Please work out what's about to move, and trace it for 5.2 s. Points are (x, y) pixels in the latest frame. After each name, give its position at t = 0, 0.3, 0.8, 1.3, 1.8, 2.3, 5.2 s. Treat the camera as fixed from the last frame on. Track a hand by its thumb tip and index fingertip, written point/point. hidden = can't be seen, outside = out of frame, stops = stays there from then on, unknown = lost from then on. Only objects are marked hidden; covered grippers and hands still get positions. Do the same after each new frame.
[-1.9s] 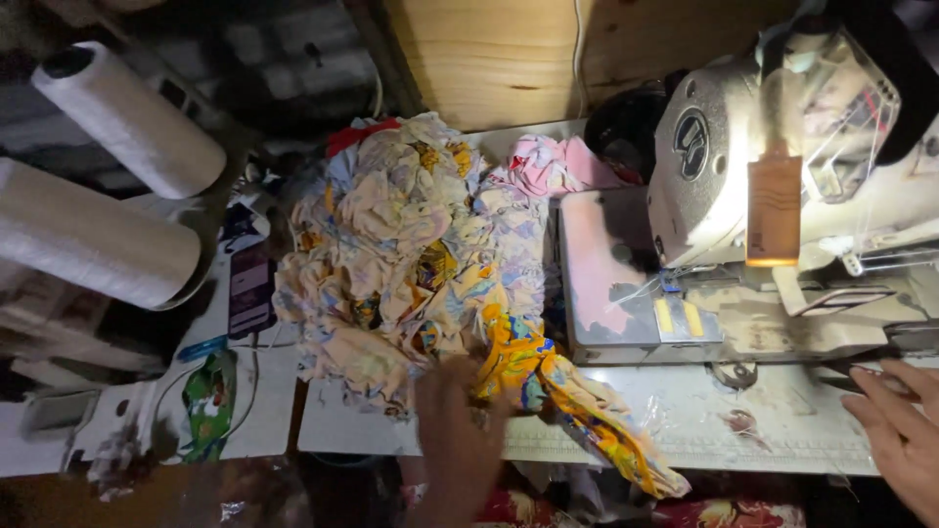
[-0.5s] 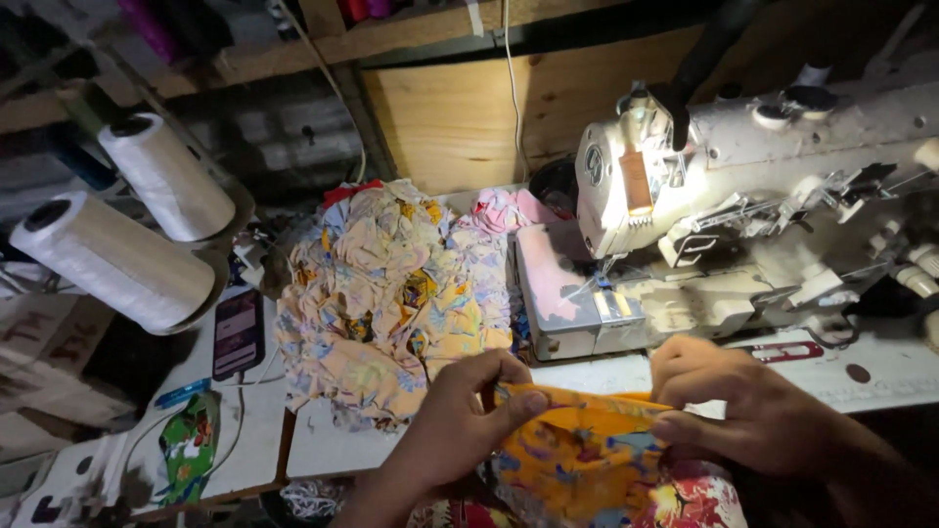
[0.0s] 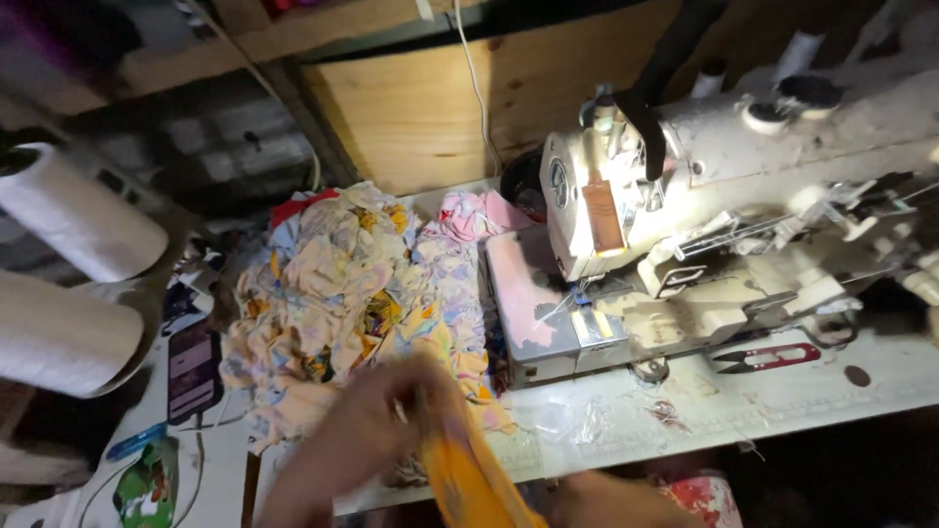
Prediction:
bright orange dinosaur-print garment: (467, 462) (516, 381) (529, 381) (543, 380) (536, 381) (531, 355) (498, 404)
left hand: (467, 403)/(450, 408) (528, 277)/(529, 269) (559, 263)/(560, 243) (551, 270)/(554, 244) (534, 293)/(512, 238) (519, 408)/(481, 339) unknown
right hand: outside (583, 401)/(579, 400) (605, 437)/(596, 424) (601, 427)/(597, 416) (597, 422)/(590, 407) (598, 389)/(593, 396) (603, 435)/(596, 423)

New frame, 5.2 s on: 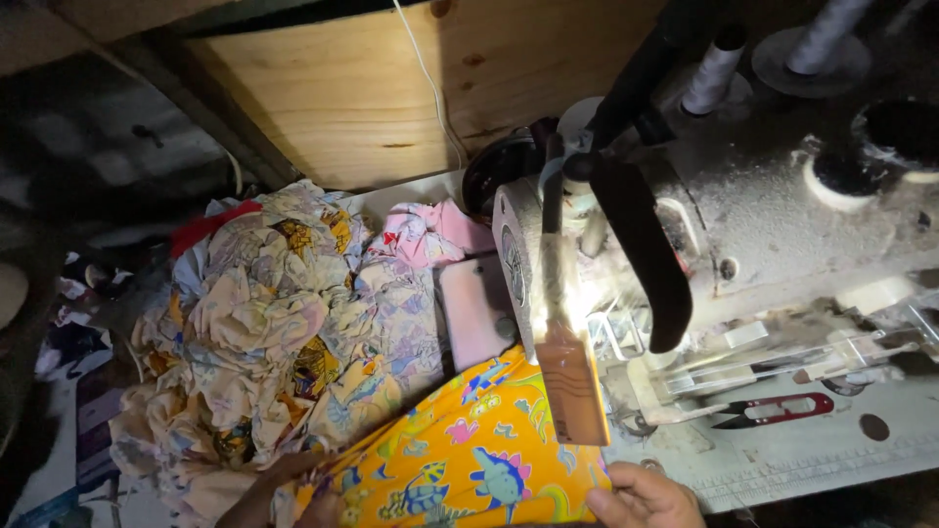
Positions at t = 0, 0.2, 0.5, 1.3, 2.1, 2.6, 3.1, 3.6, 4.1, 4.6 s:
bright orange dinosaur-print garment: (469, 458) (457, 429) (468, 441) (488, 438) (532, 409) (541, 409) (492, 382) (478, 442) (475, 445) (460, 486)
red-handled thread snips: (773, 409) (773, 409) (773, 409) (773, 409) (773, 409) (773, 409) (773, 409) (763, 407) (518, 414) (547, 493)
right hand: (590, 498)/(582, 480) (577, 460)/(569, 445) (573, 446)/(562, 444) (576, 473)/(572, 460) (816, 479)/(782, 445) unknown

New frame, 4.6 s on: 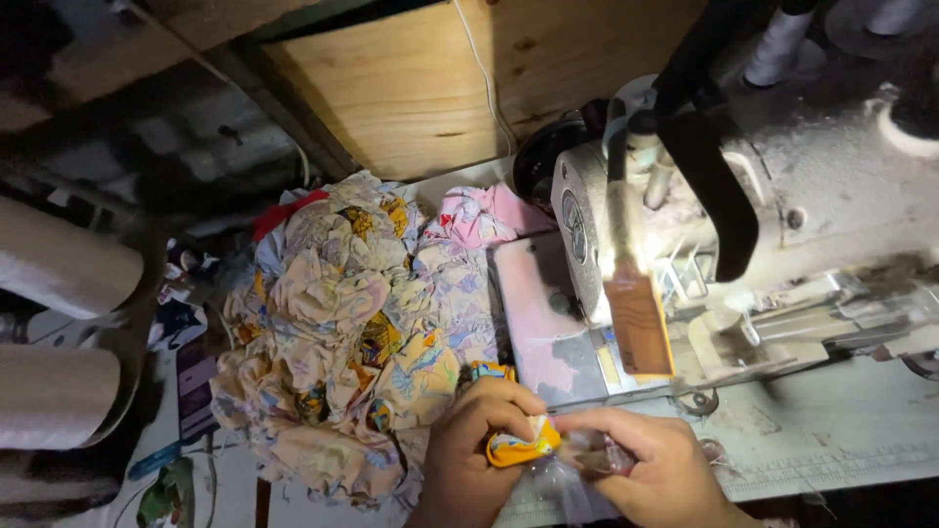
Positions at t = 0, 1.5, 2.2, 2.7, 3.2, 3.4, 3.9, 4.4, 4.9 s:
bright orange dinosaur-print garment: (516, 437) (579, 438) (565, 459) (582, 499) (558, 504) (551, 492) outside (582, 526) outside
red-handled thread snips: (599, 455) (624, 463) (640, 459) (661, 475) (637, 527) (688, 477) (667, 523) (638, 497) (806, 393)
left hand: (550, 435)/(529, 439) (563, 459)/(563, 468) (564, 486)/(562, 481) outside/(576, 524) outside outside outside outside/(589, 498) (557, 502)/(567, 469)
right hand: (570, 461)/(556, 426) (611, 479)/(626, 448) (624, 479)/(625, 463) (609, 495)/(617, 490) outside/(580, 501) (643, 463)/(645, 473) (621, 520)/(617, 512) (624, 521)/(601, 503) (806, 414)/(804, 392)

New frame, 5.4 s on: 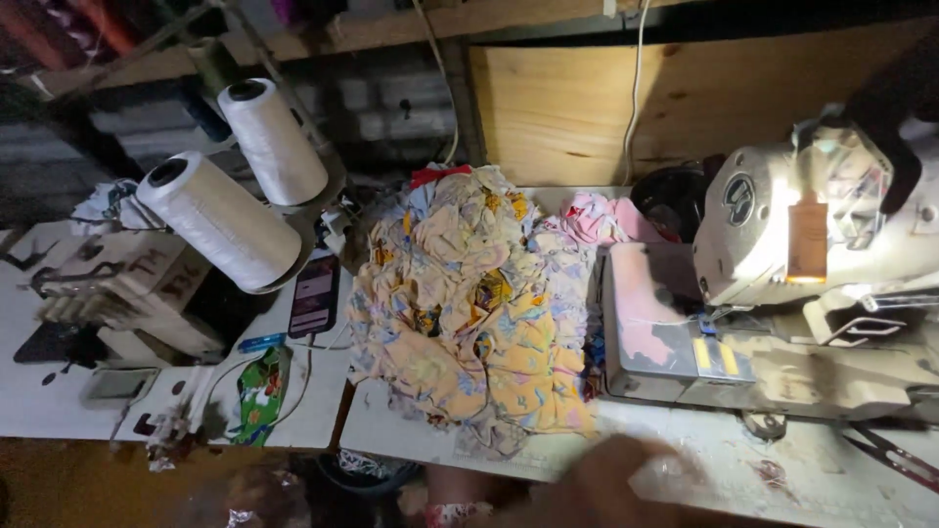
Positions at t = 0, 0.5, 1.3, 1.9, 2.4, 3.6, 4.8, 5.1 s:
pale peach inside-out dinosaur-print garment: (528, 367) (528, 358) (633, 475) (646, 469) (596, 517) (552, 414) (655, 523) (533, 484)
left hand: (604, 374)/(608, 410) (514, 276)/(510, 281) (615, 433)/(619, 434) (661, 467)/(647, 476) (490, 491)/(500, 461) (698, 445)/(700, 450) (619, 486)/(595, 465) (485, 483)/(486, 462)

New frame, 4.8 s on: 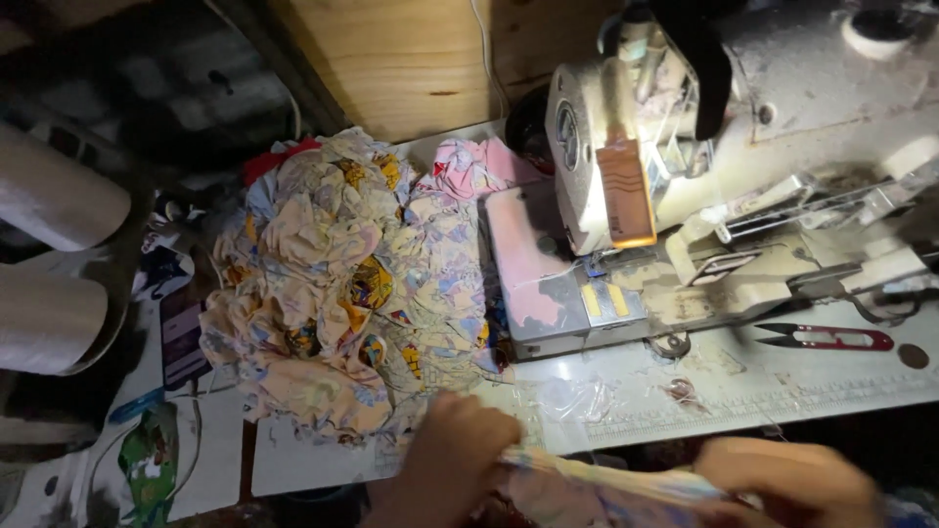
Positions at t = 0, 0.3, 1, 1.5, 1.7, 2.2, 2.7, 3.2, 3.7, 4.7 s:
pale peach inside-out dinosaur-print garment: (587, 487) (467, 474) (434, 343) (434, 351) (436, 348) (439, 342) (439, 345) (425, 317) (444, 300) (433, 288)
left hand: (541, 470)/(514, 454) (403, 510)/(405, 481) (588, 449)/(567, 447) (527, 435)/(509, 438) (554, 459)/(541, 437) (543, 441)/(542, 418) (528, 436)/(531, 415) (535, 266)/(534, 274) (551, 249)/(559, 228) (538, 244)/(535, 217)

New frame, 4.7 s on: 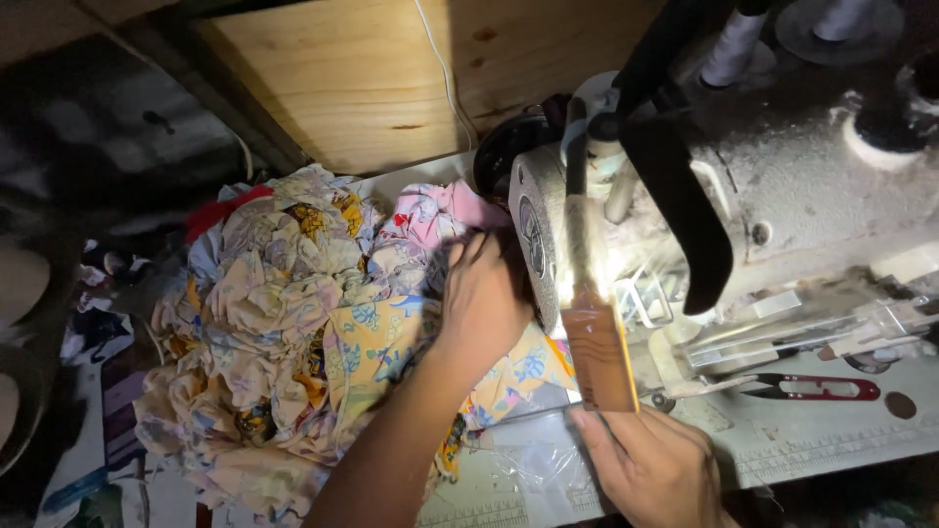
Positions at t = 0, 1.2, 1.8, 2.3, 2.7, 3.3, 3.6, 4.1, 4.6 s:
pale peach inside-out dinosaur-print garment: (403, 359) (421, 421) (382, 396) (400, 366) (419, 384) (399, 359) (398, 365) (400, 370) (398, 359)
left hand: (516, 300)/(511, 270) (523, 358)/(502, 362) (546, 402)/(532, 390) (568, 432)/(548, 407) (536, 367)/(522, 354) (555, 408)/(540, 392) (576, 425)/(552, 432) (583, 430)/(561, 448) (549, 404)/(533, 409)
right hand: (581, 417)/(601, 433) (590, 380)/(572, 362) (566, 391)/(548, 380) (581, 479)/(576, 478) (572, 440)/(558, 432) (578, 470)/(575, 458) (579, 451)/(568, 441) (592, 431)/(587, 429) (586, 452)/(581, 429)

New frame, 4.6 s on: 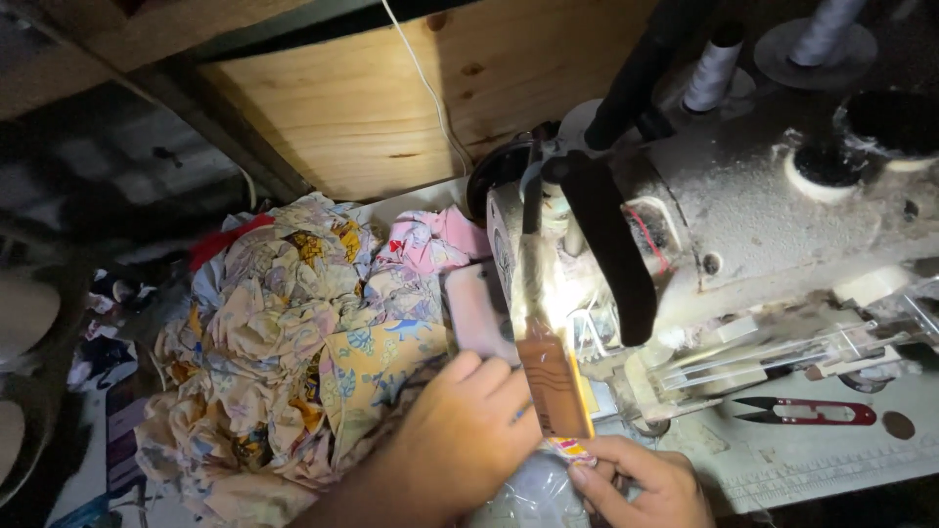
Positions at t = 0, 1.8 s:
left hand: (534, 425)/(518, 429) (474, 270)/(474, 253)
right hand: (576, 472)/(571, 449) (802, 430)/(786, 411)

